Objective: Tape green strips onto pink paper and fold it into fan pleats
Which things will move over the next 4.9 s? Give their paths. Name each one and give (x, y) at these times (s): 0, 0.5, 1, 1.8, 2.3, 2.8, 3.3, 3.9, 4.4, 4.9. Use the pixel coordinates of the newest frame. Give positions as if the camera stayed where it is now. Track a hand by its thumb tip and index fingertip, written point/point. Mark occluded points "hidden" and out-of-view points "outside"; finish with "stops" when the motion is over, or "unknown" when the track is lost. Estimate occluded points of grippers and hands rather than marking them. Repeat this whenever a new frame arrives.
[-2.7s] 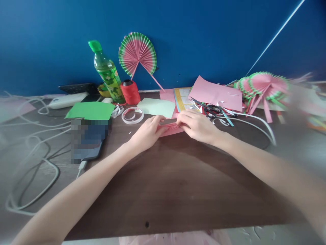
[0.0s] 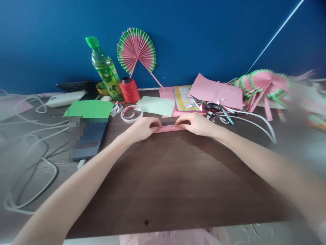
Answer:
pleated pink paper with green edges: (169, 129) (168, 128) (167, 128) (167, 128) (167, 128) (167, 128) (167, 122) stops
left hand: (157, 128)/(160, 130) (156, 128)/(160, 128) (156, 128)/(160, 129) (157, 129)/(159, 128) (152, 127)/(154, 129) (155, 126)/(155, 125) (151, 124)/(155, 118) (154, 124)/(157, 115) (154, 126)/(159, 109) (154, 128)/(156, 116)
right hand: (180, 126)/(175, 129) (179, 124)/(176, 128) (179, 124)/(177, 127) (181, 125)/(175, 126) (179, 125)/(178, 127) (179, 124)/(179, 125) (178, 121)/(178, 122) (178, 123)/(173, 117) (178, 123)/(173, 111) (178, 124)/(171, 117)

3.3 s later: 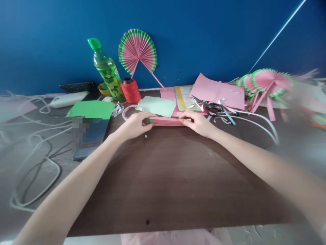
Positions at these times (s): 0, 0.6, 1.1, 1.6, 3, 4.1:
pleated pink paper with green edges: (168, 122) (168, 122) (167, 122) (167, 123) (167, 125) (168, 129)
left hand: (152, 124)/(156, 118) (155, 124)/(158, 116) (156, 127)/(160, 109) (155, 128)/(157, 116) (156, 126)/(158, 122) (155, 127)/(157, 128)
right hand: (179, 121)/(179, 122) (179, 123)/(174, 117) (179, 124)/(174, 111) (179, 124)/(172, 117) (180, 123)/(176, 123) (179, 125)/(175, 127)

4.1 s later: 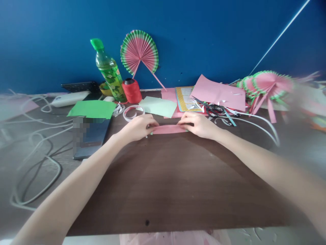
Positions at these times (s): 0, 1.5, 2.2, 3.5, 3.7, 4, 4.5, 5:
left hand: (156, 127)/(158, 128) (153, 128)/(156, 131) (155, 127)/(154, 132) (148, 130)/(154, 133) (151, 130)/(154, 132) (151, 129)/(157, 128) (151, 126)/(156, 126) (150, 127)/(153, 130)
right hand: (180, 126)/(176, 128) (186, 129)/(182, 133) (186, 128)/(181, 133) (197, 135)/(187, 137) (196, 135)/(188, 138) (189, 132)/(187, 136) (186, 128)/(185, 133) (185, 130)/(185, 134)

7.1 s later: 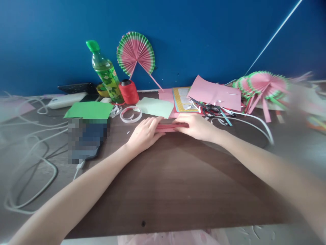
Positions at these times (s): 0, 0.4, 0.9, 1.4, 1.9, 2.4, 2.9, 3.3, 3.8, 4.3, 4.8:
pleated pink paper with green edges: (168, 127) (167, 129) (168, 130) (168, 129) (171, 121) (171, 121) (170, 88) (169, 98) stops
left hand: (162, 131)/(163, 122) (161, 130)/(159, 128) (162, 130)/(160, 132) (161, 131)/(161, 132) (158, 125)/(157, 124) (154, 122)/(156, 126) (149, 122)/(152, 114) (148, 122)/(153, 117) (148, 123)/(154, 119) (149, 123)/(155, 122) (149, 124)/(155, 124)
right hand: (175, 128)/(172, 127) (172, 130)/(172, 129) (171, 131)/(172, 131) (172, 130)/(170, 131) (182, 118)/(180, 122) (183, 118)/(180, 123) (180, 91)/(179, 84) (186, 95)/(182, 88) (190, 91)/(188, 91) (188, 102)/(187, 99) (189, 89)/(186, 88)

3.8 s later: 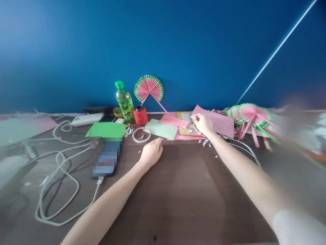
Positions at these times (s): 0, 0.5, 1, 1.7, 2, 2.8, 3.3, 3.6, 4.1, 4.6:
flat pink paper sheet: (214, 122) (212, 121) (214, 121) (207, 120) (212, 119) (194, 126) (186, 175) (184, 173) (184, 176) (179, 169)
left hand: (160, 145)/(163, 141) (160, 145)/(164, 143) (160, 146)/(165, 145) (160, 147)/(165, 146) (160, 147)/(164, 147) (147, 138)/(152, 134) (156, 164)/(161, 155) (151, 158)/(147, 145) (150, 155)/(150, 144) (157, 164)/(163, 153)
right hand: (194, 118)/(192, 118) (192, 127)/(190, 124) (193, 117)/(190, 115) (212, 118)/(226, 114) (225, 106)/(228, 104) (225, 112)/(230, 106) (199, 152)/(199, 143) (200, 154)/(195, 147) (200, 153)/(194, 149) (196, 151)/(192, 149)

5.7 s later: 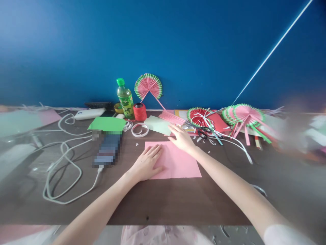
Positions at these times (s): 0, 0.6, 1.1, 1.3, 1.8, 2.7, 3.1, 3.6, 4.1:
pale green paper sheet: (158, 125) (174, 113) (168, 117) (162, 118) (156, 120) (156, 122) (151, 118) (163, 128) (163, 128)
black-handled scissors: (202, 130) (202, 130) (202, 130) (202, 130) (200, 132) (207, 123) (190, 125) (190, 123) (189, 122)
left hand: (165, 168)/(164, 148) (159, 158)/(161, 146) (161, 119)/(157, 111) (157, 121)/(151, 111) (151, 123)/(151, 119) (150, 123)/(150, 119) (146, 120)/(145, 116) (140, 122)/(143, 121) (122, 128)/(120, 125)
right hand: (170, 137)/(167, 128) (183, 114)/(180, 115) (182, 126)/(179, 123) (188, 131)/(185, 129) (204, 138)/(198, 131) (211, 127)/(207, 121) (184, 129)/(183, 124) (185, 123)/(185, 122) (184, 123)/(184, 120)

